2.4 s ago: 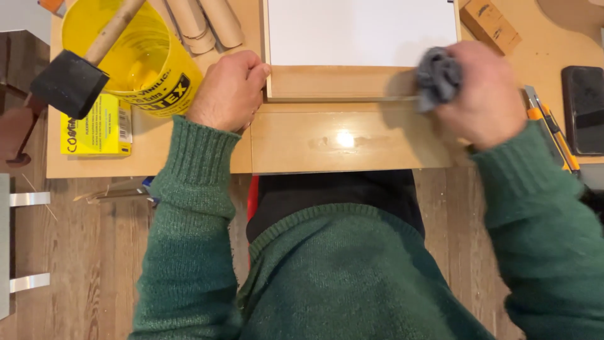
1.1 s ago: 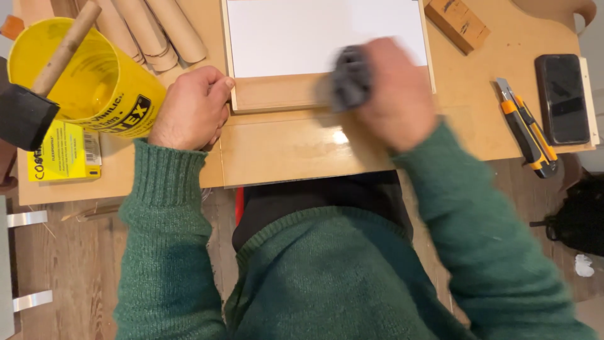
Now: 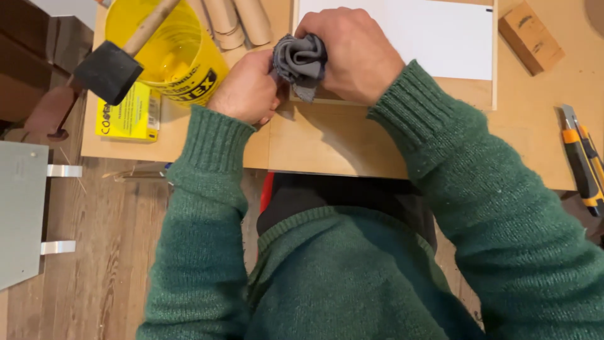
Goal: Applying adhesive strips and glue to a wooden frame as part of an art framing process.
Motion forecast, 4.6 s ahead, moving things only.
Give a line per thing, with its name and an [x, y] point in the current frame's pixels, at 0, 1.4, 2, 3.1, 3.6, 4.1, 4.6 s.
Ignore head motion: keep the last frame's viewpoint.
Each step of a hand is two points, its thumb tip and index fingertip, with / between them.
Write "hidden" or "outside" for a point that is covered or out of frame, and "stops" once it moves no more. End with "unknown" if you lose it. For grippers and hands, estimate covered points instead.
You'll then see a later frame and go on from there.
grey cloth: [300, 64] hidden outside stops
wooden picture frame with white backing: [401, 40] [384, 52] [385, 60] [388, 47] [390, 37] stops
left hand: [273, 77]/[294, 75] [293, 69]/[283, 79] [301, 64]/[284, 82] [294, 71]/[282, 91] [284, 70]/[279, 93] [312, 104]/[269, 88] [285, 55]/[268, 38]

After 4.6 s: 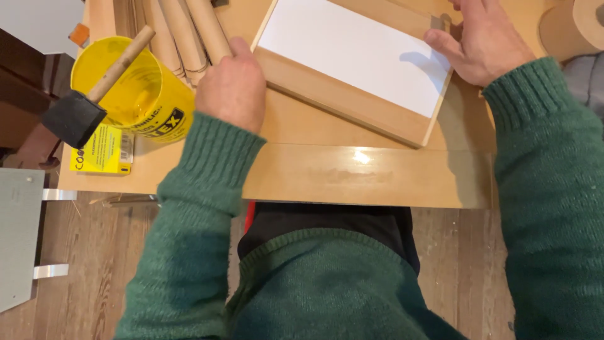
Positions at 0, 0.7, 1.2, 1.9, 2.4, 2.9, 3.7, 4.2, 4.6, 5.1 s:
wooden picture frame with white backing: [354, 55] [350, 45] [353, 52] [342, 140] stops
brown gummed paper strip: hidden hidden hidden hidden hidden hidden [361, 255] [366, 267] [371, 268] [335, 273]
brown gummed paper strip: hidden hidden hidden hidden hidden hidden [359, 257] [364, 269] [370, 270] [333, 274]
left hand: [254, 78]/[236, 63] [279, 37]/[273, 28] [273, 55]/[268, 40] [243, 139]/[225, 154] [244, 145]/[229, 157] [240, 143]/[230, 155] [339, 268]/[350, 242] [361, 283]/[365, 260] [359, 280]/[363, 269] [350, 286]/[373, 279]
right hand: [431, 37]/outside [417, 79]/[436, 26] [402, 130]/[418, 66] [380, 81]/[386, 35] unknown

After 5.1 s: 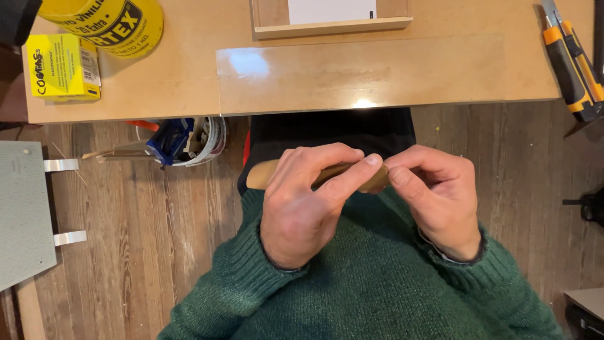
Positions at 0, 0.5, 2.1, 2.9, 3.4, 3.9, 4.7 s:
brown gummed paper strip: [330, 174] [331, 174] [372, 171] [294, 131] [305, 103] [439, 116] [483, 63]
brown gummed paper strip: [328, 175] [329, 176] [368, 195] [353, 181] [342, 148] [387, 142] [353, 201]
left hand: [349, 182]/[374, 157] [349, 187]/[369, 170] [360, 200]/[361, 195] [346, 196]/[343, 185] [331, 170]/[327, 159] [358, 179]/[354, 170] [360, 196]/[355, 190]
right hand: [394, 172]/[383, 170] [398, 170]/[385, 177] [374, 182]/[376, 170] outside [305, 11]/outside [420, 144]/[418, 134] [561, 50]/[595, 34]

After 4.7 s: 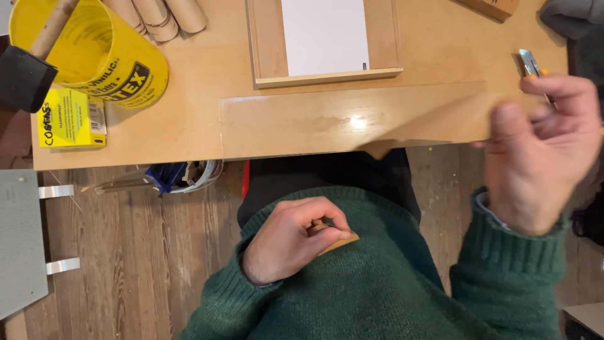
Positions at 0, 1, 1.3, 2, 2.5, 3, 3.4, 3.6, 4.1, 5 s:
brown gummed paper strip: [439, 125] [339, 117] [347, 120] [347, 120] [347, 120] [347, 120] [360, 119] [361, 121] [356, 128] [333, 124]
brown gummed paper strip: [337, 240] [337, 223] [340, 211] [344, 176] [353, 86] [322, 7] [332, 2] [332, 2] [332, 2] hidden
left hand: [344, 234]/[339, 228] [353, 220]/[345, 205] [360, 218]/[349, 177] [304, 191]/[297, 162] [264, 101]/[250, 68] [245, 28]/[222, 16] [309, 131]/[316, 110] [322, 139]/[330, 114] [313, 142]/[315, 115] [278, 138]/[279, 112]
right hand: [509, 104]/[536, 89] [400, 144]/[403, 126] [366, 225]/[362, 207] [425, 166]/[423, 152] [450, 82]/[450, 71] [428, 9]/[436, 6] [434, 131]/[435, 114] [427, 112]/[425, 110] [411, 144]/[418, 130] [392, 126]/[413, 95]

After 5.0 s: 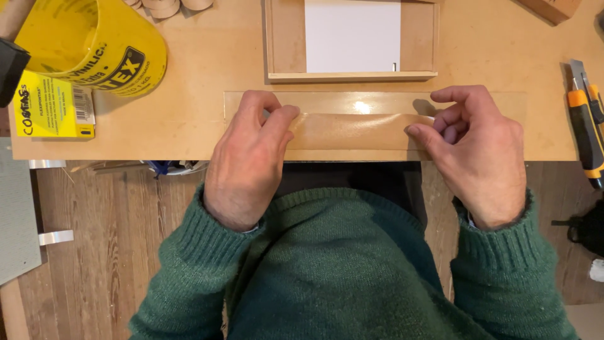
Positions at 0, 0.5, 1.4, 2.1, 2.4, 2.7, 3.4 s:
brown gummed paper strip: [354, 131] [352, 132] [343, 132] [339, 127] [344, 127] stops
left hand: [289, 135]/[292, 108] [287, 132]/[292, 115] [285, 148]/[279, 144] [273, 151]/[277, 134] [277, 150]/[276, 141] [279, 150]/[276, 139] [282, 152]/[277, 147]
right hand: [413, 130]/[441, 98] [413, 131]/[441, 99] [405, 131]/[417, 115] [390, 157]/[385, 129] [411, 155]/[413, 129] [408, 150]/[411, 128] [411, 148]/[416, 130]

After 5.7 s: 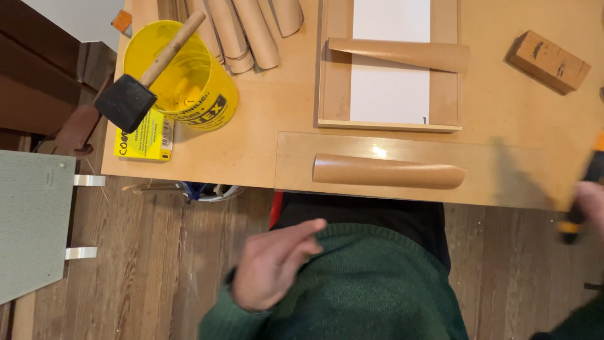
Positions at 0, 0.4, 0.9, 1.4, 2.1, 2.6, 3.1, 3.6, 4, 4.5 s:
large orange and black utility knife: [587, 184] [286, 230] [283, 235] [293, 236] [290, 232] [281, 182] [299, 180] [300, 178] [303, 182] [304, 183]
black foam brush with wooden handle: [149, 76] [149, 76] [140, 96] [144, 65] [172, 72] [417, 126] [379, 161] [534, 176] [419, 170] [405, 177]
left hand: [308, 242]/[314, 219] [322, 249]/[321, 220] [301, 244]/[289, 224] [310, 244]/[305, 215] [303, 247]/[293, 213] [275, 202]/[299, 162] [294, 196]/[311, 161] [291, 198]/[313, 162] [292, 199]/[310, 166] [292, 198]/[311, 167]
right hand: [555, 192]/[564, 186] [342, 231]/[314, 203] [158, 64]/[164, 55] [171, 70]/[154, 54] [159, 58]/[178, 52] [460, 101]/[463, 100] [394, 149]/[405, 148] [555, 176]/[571, 178] [440, 159]/[452, 158] [435, 171]/[447, 169]

